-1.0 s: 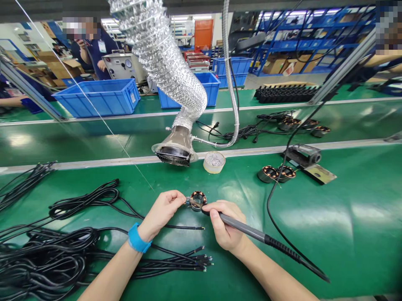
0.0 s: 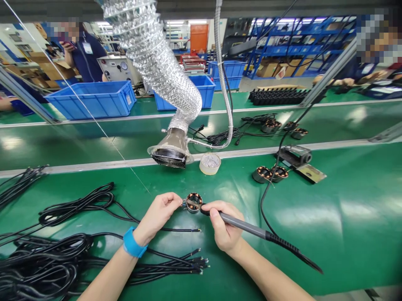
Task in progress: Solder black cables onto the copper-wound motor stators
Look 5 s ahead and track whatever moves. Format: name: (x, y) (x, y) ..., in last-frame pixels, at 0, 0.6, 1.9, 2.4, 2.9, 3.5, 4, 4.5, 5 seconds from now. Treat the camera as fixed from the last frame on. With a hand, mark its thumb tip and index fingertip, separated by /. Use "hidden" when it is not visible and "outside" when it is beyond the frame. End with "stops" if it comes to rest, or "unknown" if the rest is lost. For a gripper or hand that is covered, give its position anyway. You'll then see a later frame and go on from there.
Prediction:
grey soldering iron: (236, 222) (233, 223) hidden hidden (210, 208) (236, 238) (237, 233) stops
copper-wound motor stator: (193, 202) (193, 202) hidden hidden (214, 209) (202, 210) stops

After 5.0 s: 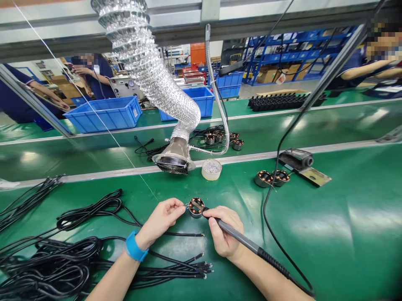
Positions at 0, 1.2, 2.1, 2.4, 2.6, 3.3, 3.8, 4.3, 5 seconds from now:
grey soldering iron: (234, 233) (233, 232) (275, 198) (268, 187) (260, 179) (225, 227) (212, 216) stops
copper-wound motor stator: (263, 179) (263, 179) hidden hidden hidden (206, 216) (201, 211) (197, 211) (198, 212)
thin silver solder wire: (116, 144) (116, 144) (116, 144) (77, 165) (44, 168) (96, 135) (97, 137) (105, 134) (112, 129)
left hand: (187, 207)/(184, 211) (188, 201)/(185, 209) (167, 186)/(166, 191) (158, 185)/(157, 183) (155, 191)/(164, 190) (188, 209)/(192, 206) (190, 206)/(189, 214) (186, 197)/(183, 207) (188, 204)/(189, 213)
right hand: (213, 218)/(204, 218) (215, 217)/(206, 216) (277, 195)/(262, 181) (269, 185)/(256, 173) (258, 181)/(250, 170) (215, 229)/(209, 215) (202, 220)/(197, 204) stops

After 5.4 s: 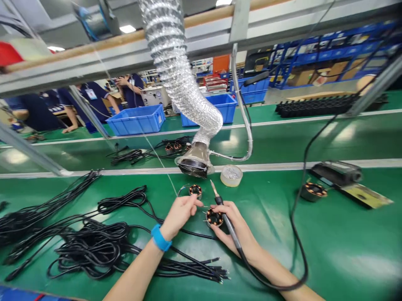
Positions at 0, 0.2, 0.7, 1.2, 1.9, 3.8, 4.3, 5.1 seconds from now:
grey soldering iron: (227, 222) (234, 219) (230, 220) (228, 217) (219, 224) (246, 233) (235, 228) (220, 221)
left hand: (200, 198)/(205, 210) (210, 230)/(209, 230) (208, 218)/(209, 214) (207, 217)/(208, 211) (207, 223)/(209, 225) (200, 205)/(200, 212) stops
right hand: (216, 225)/(214, 211) (221, 222)/(220, 207) (216, 223)/(217, 207) (212, 212)/(215, 202) (205, 221)/(204, 209) (223, 218)/(215, 219) unknown

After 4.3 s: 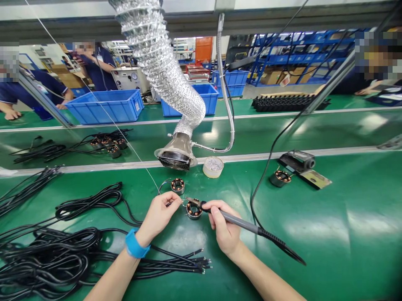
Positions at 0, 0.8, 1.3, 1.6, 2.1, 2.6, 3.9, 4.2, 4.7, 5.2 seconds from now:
grey soldering iron: (218, 219) (203, 214) (198, 215) (198, 215) (215, 218) (227, 233) (197, 216) (196, 221) (196, 224) (194, 227)
left hand: (183, 199)/(182, 206) (182, 200)/(183, 207) (183, 203)/(185, 209) (182, 202)/(182, 209) (182, 206)/(181, 212) (184, 204)/(181, 212) (185, 204)/(182, 212) (184, 208)/(184, 213) (185, 207)/(181, 216) (182, 214)/(177, 219)

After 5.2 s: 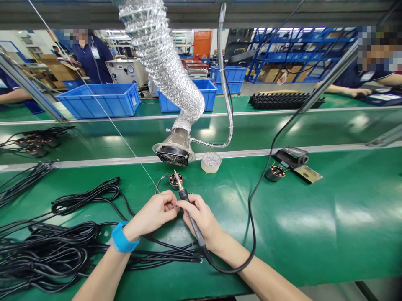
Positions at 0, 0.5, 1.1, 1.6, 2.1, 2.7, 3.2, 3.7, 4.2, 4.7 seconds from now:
grey soldering iron: (193, 219) (196, 217) (195, 217) (200, 214) (203, 211) (203, 210) (208, 210) (230, 237) (230, 237) (231, 232)
right hand: (189, 212)/(176, 200) (188, 210)/(179, 200) (188, 211)/(179, 201) (191, 210)/(186, 198) (191, 206)/(188, 195) (192, 209)/(190, 191) (195, 206)/(195, 192) (210, 221)/(201, 225) (209, 220)/(198, 224) (212, 216)/(202, 217)

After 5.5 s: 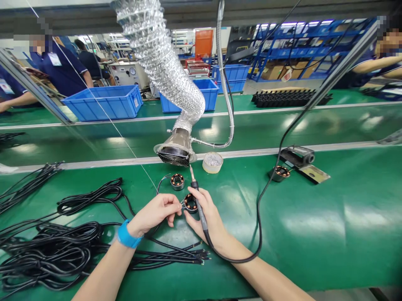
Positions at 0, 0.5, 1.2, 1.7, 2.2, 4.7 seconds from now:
grey soldering iron: (200, 211) (207, 205) (207, 206) (203, 214) (203, 218) hidden
copper-wound motor stator: (191, 203) (198, 201) (197, 202) hidden hidden (149, 139)
bundled black cables: (90, 197) (90, 197) (90, 197) (89, 200) (87, 202) (101, 196)
left hand: (186, 206)/(180, 213) (184, 201)/(179, 205) (190, 201)/(186, 206) (193, 203)/(191, 209) (189, 201)/(189, 209) (96, 199)/(106, 184)
right hand: (190, 211)/(189, 189) (199, 207)/(196, 189) (197, 209)/(195, 190) (196, 207)/(188, 196) (197, 208)/(188, 203) unknown

